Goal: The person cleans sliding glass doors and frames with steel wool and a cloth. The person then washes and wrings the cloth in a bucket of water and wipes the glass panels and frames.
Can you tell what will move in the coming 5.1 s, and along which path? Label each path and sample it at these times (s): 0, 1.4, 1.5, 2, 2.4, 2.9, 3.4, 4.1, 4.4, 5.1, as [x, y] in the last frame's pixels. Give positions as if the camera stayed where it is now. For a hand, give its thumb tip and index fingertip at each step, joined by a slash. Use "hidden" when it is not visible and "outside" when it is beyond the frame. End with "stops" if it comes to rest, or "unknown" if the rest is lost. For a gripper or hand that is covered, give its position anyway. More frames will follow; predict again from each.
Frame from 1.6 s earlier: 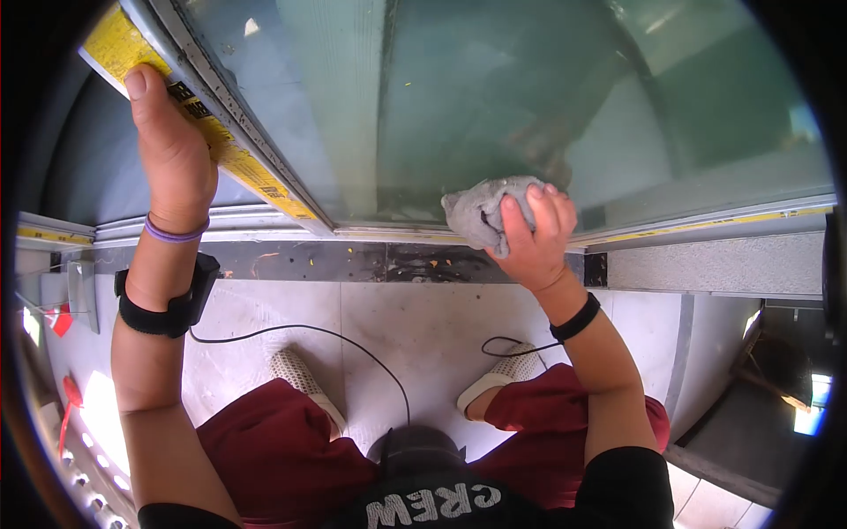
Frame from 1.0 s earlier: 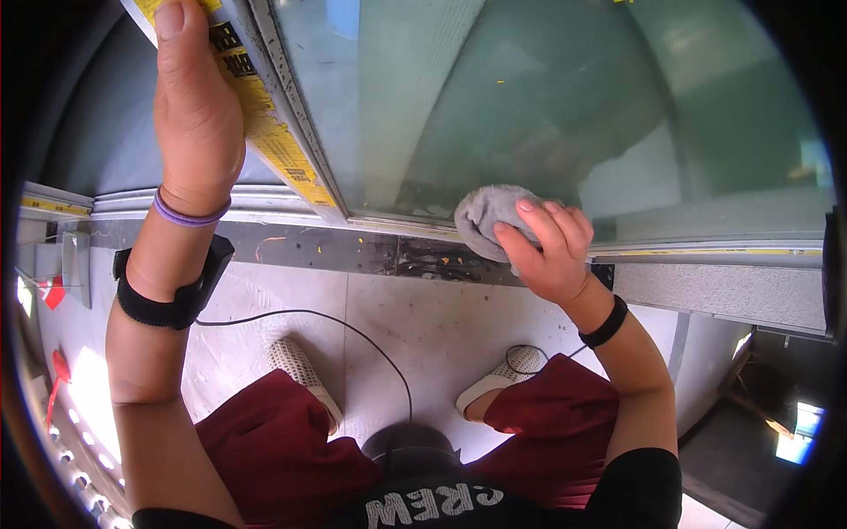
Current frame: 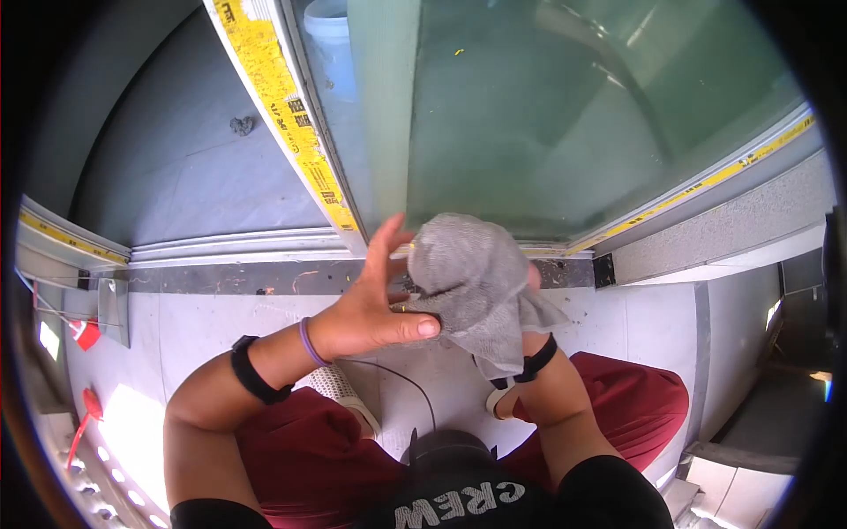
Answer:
grey cloth: [476, 284] [539, 259] [537, 260] [588, 233] [538, 264] [397, 275] [573, 268] [457, 272] [366, 278] [352, 306]
sliding glass door with yellow-taped frame: [529, 112] [511, 139] [513, 135] [507, 132] [506, 137] [509, 131] [480, 130] [451, 116] [461, 109] [453, 106]
left hand: [430, 320]/[408, 230] [251, 143]/[275, 128] [261, 138]/[286, 132] [266, 140]/[287, 136] [261, 139]/[288, 130] [274, 135]/[299, 135] [275, 138]/[300, 135] [286, 140]/[301, 132] [305, 127]/[315, 130] [286, 139]/[312, 135]
right hand: [473, 279]/[442, 240] [554, 246]/[570, 255] [550, 248]/[560, 257] [601, 223]/[620, 237] [549, 248]/[566, 257] [397, 274]/[406, 251] [564, 257]/[573, 243] [463, 241]/[477, 241] [381, 249]/[392, 245] [345, 297]/[329, 283]

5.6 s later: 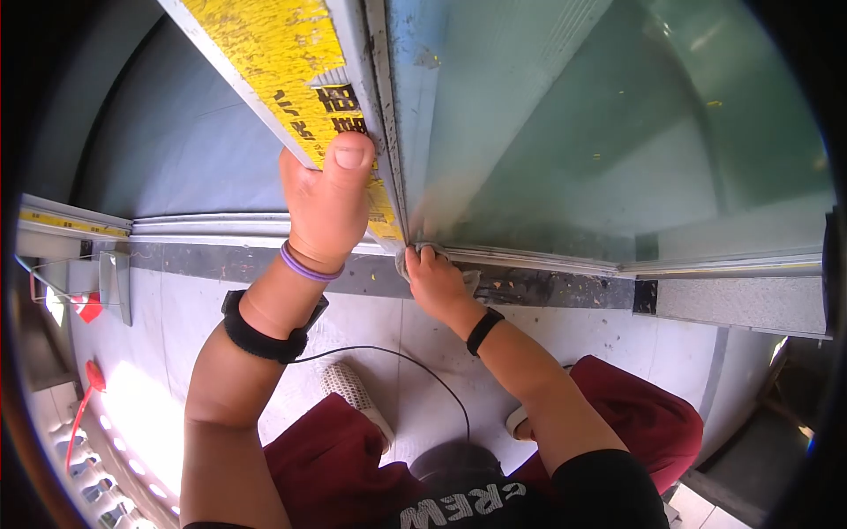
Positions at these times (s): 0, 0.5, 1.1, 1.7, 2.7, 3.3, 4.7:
grey cloth: [413, 264] [535, 283] [467, 276] [720, 413] [618, 461] [597, 508] [754, 339]
sliding glass door with yellow-taped frame: [582, 132] [670, 116] [634, 103] [738, 74] [738, 74] [738, 74] hidden
left hand: [327, 147]/[362, 127] [390, 126]/[378, 113] [377, 128]/[370, 108] [478, 373]/[368, 236] [516, 404]/[505, 367] outside/[633, 452] [77, 224]/[57, 185]
right hand: [415, 281]/[412, 252] [543, 300]/[538, 254] [484, 295]/[464, 274] [722, 443]/[764, 345] [708, 477]/[716, 442] [675, 457]/[708, 398] [784, 340]/[787, 311]

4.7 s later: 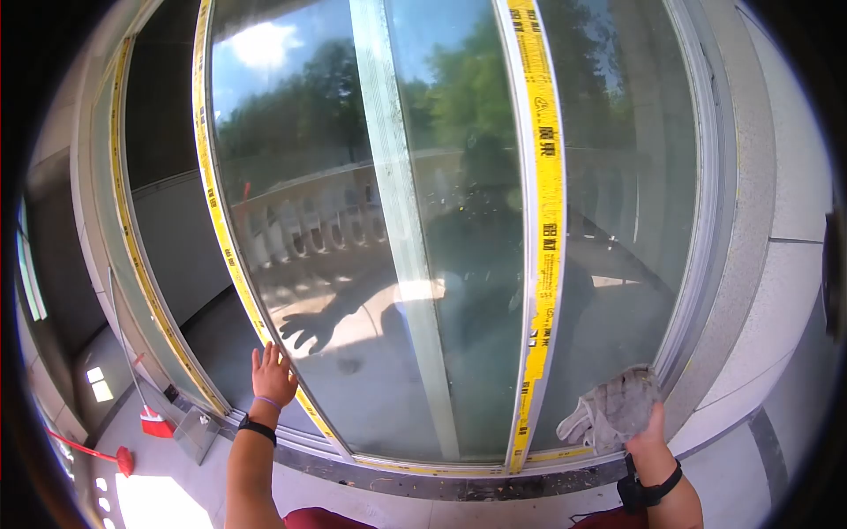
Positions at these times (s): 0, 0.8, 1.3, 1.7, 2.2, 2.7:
grey cloth: [613, 410] [584, 418] [372, 381] [249, 154] [356, 423] [220, 223]
sliding glass door with yellow-taped frame: [384, 225] [272, 261] [246, 255] [252, 265] [257, 275] [257, 293]
left hand: [293, 377]/[287, 358] [445, 360]/[434, 308] [373, 386]/[387, 360] [274, 160]/[245, 140] [362, 444]/[371, 430] [218, 226]/[208, 210]
right hand: [648, 389]/[634, 377] [611, 393]/[605, 375] [432, 354]/[416, 360] [368, 289]/[384, 264] [380, 293]/[390, 269] [378, 295]/[393, 270]

